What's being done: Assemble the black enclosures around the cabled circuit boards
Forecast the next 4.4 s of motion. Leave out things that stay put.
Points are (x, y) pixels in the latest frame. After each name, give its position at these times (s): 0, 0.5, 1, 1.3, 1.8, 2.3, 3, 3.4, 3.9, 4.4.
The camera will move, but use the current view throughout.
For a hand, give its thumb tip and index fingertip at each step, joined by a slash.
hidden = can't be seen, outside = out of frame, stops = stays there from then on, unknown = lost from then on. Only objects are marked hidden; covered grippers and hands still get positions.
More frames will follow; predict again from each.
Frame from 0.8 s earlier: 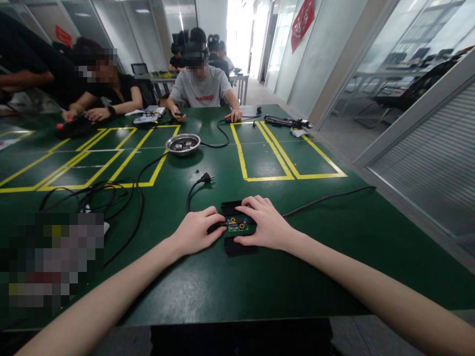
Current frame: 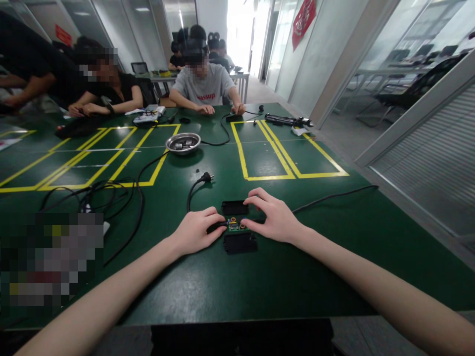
black enclosure base half: (240, 243) (240, 243) (240, 243) (237, 234) (237, 234) (237, 228) (238, 233) stops
black enclosure cover half: (235, 208) (235, 207) (235, 207) (235, 207) (235, 207) (235, 207) (236, 212) (237, 212) (237, 213) (236, 225)
left hand: (223, 227)/(224, 224) (219, 231)/(223, 233) (218, 233)/(218, 236) (217, 229)/(219, 229) (220, 229)/(223, 231) (221, 222)/(224, 224) (224, 232)/(230, 213) (223, 233)/(228, 200) (223, 233)/(230, 203) (224, 237)/(230, 224)
right hand: (242, 222)/(242, 211) (259, 227)/(268, 228) (253, 231)/(262, 237) (250, 223)/(258, 232) (249, 220)/(251, 226) (252, 217)/(253, 222) (248, 213)/(247, 208) (247, 212)/(242, 207) (246, 214)/(242, 210) (250, 237)/(248, 228)

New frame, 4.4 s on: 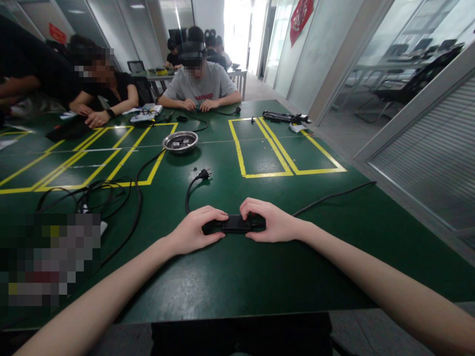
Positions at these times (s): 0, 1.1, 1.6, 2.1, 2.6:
left hand: (223, 234)/(228, 222) (231, 231)/(231, 221) stops
right hand: (249, 235)/(246, 225) (239, 231)/(232, 221) (237, 233)/(236, 221) (243, 222)/(230, 217) (238, 230)/(236, 220)

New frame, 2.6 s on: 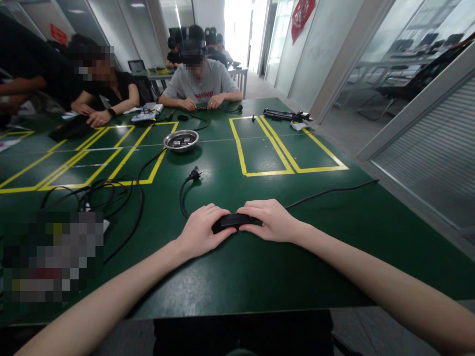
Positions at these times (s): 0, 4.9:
left hand: (235, 230)/(230, 220) (227, 224)/(230, 223)

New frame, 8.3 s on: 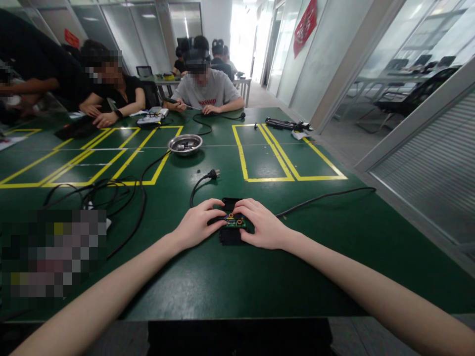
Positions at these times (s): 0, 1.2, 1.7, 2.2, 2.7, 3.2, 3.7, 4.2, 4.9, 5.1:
green circuit board with black power cable: (235, 221) (235, 221) (236, 235) (235, 227) stops
black enclosure cover half: (232, 204) (232, 205) (232, 205) (232, 205) (232, 205) (232, 205) (232, 205) (232, 205) (235, 212) (236, 213)
left hand: (224, 221)/(227, 218) (216, 221)/(218, 220) (212, 235)/(208, 237) (213, 229)/(210, 232) (214, 229)/(212, 232) (219, 228)/(222, 230) (220, 227)/(217, 236) (216, 210)/(218, 207) (223, 214)/(224, 212) (223, 217)/(224, 213)
right hand: (241, 230)/(232, 219) (258, 220)/(260, 223) (260, 235)/(266, 237) (258, 229)/(262, 230) (251, 216)/(257, 225) (246, 216)/(251, 223) (243, 215)/(247, 220) (246, 206)/(242, 200) (246, 215)/(243, 209) (247, 218)/(244, 211)

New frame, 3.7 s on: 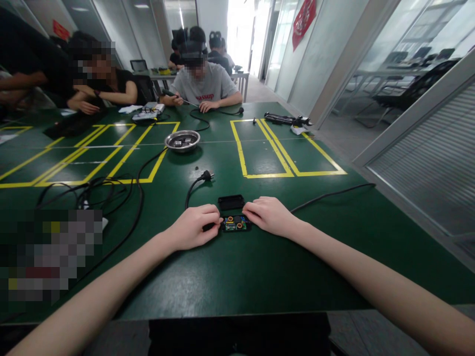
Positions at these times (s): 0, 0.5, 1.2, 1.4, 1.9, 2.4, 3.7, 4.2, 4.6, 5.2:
black enclosure cover half: (231, 202) (231, 202) (234, 209) (235, 210) (235, 212) (235, 218) stops
left hand: (219, 224)/(216, 233) (215, 207)/(217, 204) (222, 211)/(223, 209) (222, 214)/(223, 210) (221, 216)/(223, 211) (219, 220)/(226, 212) (228, 228)/(230, 216) (230, 227)/(229, 220) (236, 231)/(227, 223) (235, 230)/(232, 218)
right hand: (242, 212)/(246, 216) (245, 203)/(241, 197) (245, 212)/(242, 205) (246, 214)/(243, 207) (245, 213)/(241, 210) (246, 222)/(245, 216) (243, 224)/(230, 216) (240, 228)/(231, 220) (234, 232)/(230, 218) (237, 230)/(235, 219)

